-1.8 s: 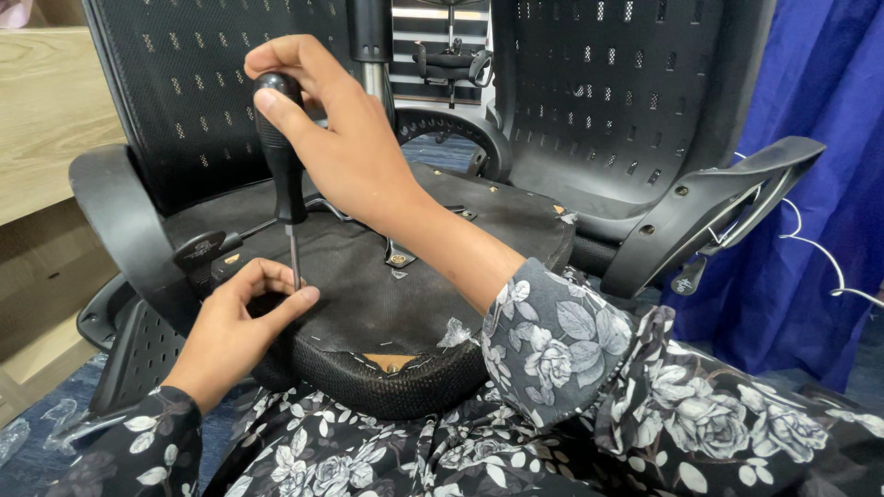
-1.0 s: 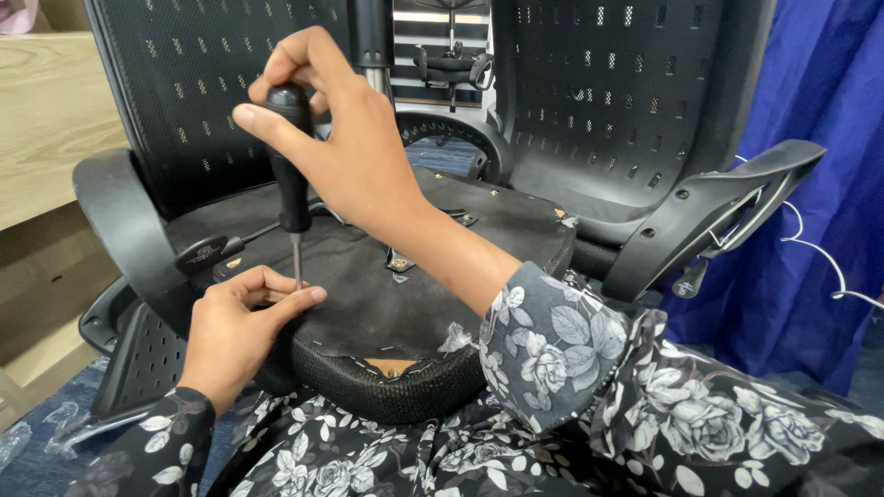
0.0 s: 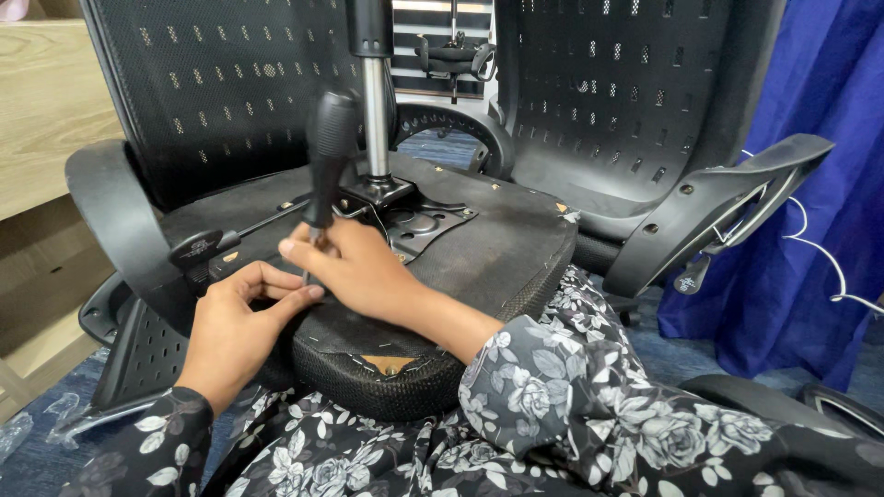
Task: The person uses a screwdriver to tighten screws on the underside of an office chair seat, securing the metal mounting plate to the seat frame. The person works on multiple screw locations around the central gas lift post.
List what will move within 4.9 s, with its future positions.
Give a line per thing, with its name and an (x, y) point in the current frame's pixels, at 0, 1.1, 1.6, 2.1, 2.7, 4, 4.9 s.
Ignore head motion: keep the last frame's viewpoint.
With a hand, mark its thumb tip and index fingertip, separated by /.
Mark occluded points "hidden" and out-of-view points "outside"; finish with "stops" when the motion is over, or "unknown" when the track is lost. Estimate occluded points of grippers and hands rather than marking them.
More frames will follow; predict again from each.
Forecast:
black-handled screwdriver: (322, 196) (360, 211) (379, 219) (319, 225) (347, 217) (417, 195) (445, 199)
black office chair with exposed gas lift post: (380, 215) (380, 215) (380, 215) (368, 209) (356, 207) (358, 195) (350, 201)
left hand: (313, 293)/(303, 291) (299, 303)/(301, 282) (274, 260)/(258, 229) (213, 246)/(210, 234) (227, 258)/(227, 241) (192, 192)/(182, 218) (232, 215)/(227, 220)
right hand: (291, 251)/(300, 258) (312, 273)/(321, 246) (335, 258)/(330, 257) (334, 255)/(334, 273) (360, 236)/(356, 258) (430, 225)/(436, 232) (461, 227)/(468, 226)

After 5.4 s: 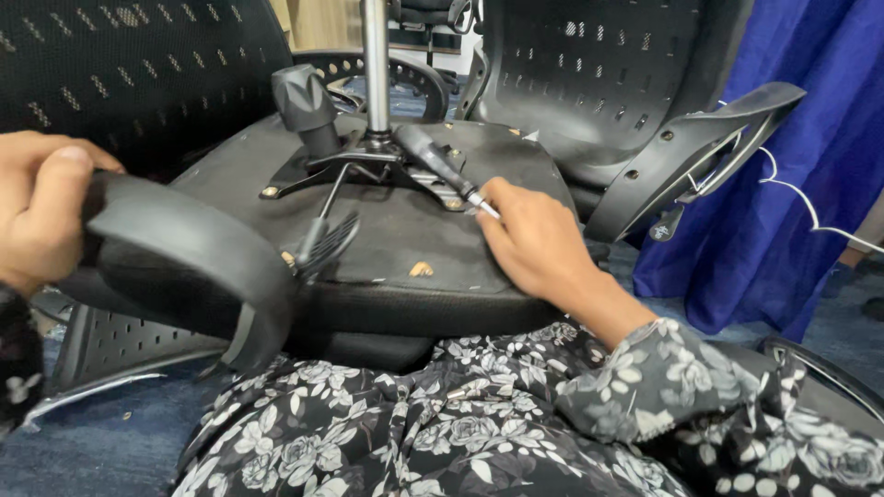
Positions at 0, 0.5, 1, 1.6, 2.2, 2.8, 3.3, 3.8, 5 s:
black-handled screwdriver: (457, 184) (492, 176) (497, 177) (522, 159) (524, 137) (483, 69) (374, 49) (396, 49) (414, 39)
black office chair with exposed gas lift post: (378, 168) (396, 169) (418, 180) (451, 165) (449, 165) (486, 180) (583, 183) stops
left hand: (77, 154)/(116, 180) (186, 156)/(183, 174) (257, 177)/(238, 181) (401, 150)/(365, 191) (497, 185)/(430, 226) (523, 235)/(451, 255) (473, 202)/(439, 213) (378, 171)/(391, 180) (423, 164)/(404, 146)
right hand: (483, 215)/(490, 206) (514, 202)/(520, 190) (523, 197)/(527, 183) (539, 188)/(545, 182) (543, 166)/(528, 161) (508, 83)/(500, 108) (384, 62)/(356, 74) (391, 76)/(392, 47) (412, 74)/(427, 40)

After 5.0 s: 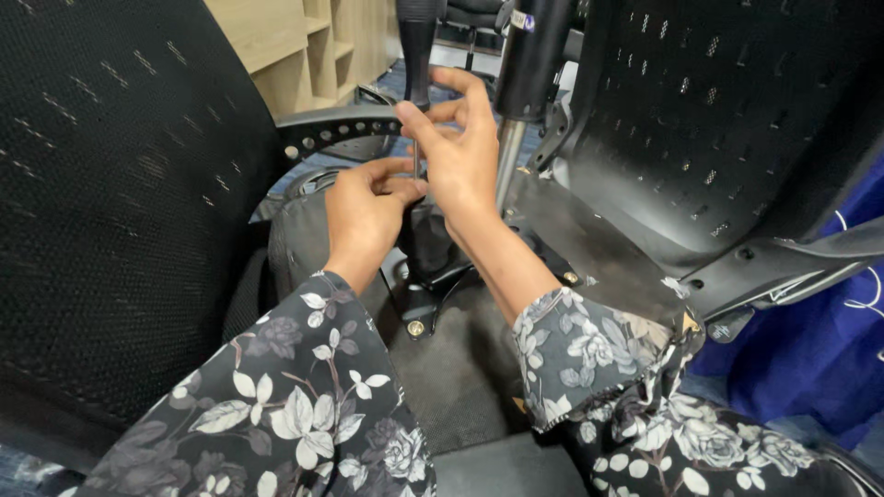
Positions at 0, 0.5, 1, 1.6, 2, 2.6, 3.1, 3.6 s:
black-handled screwdriver: (417, 76) (393, 74) (431, 86) (421, 89) (423, 88) (414, 96) (418, 95) (394, 94)
right hand: (405, 109)/(435, 77) (389, 101)/(394, 83) (398, 109)/(411, 89) (419, 99)/(422, 61) (408, 109)/(441, 56) (423, 105)/(413, 74) (433, 102)/(430, 68) (390, 108)/(393, 81)

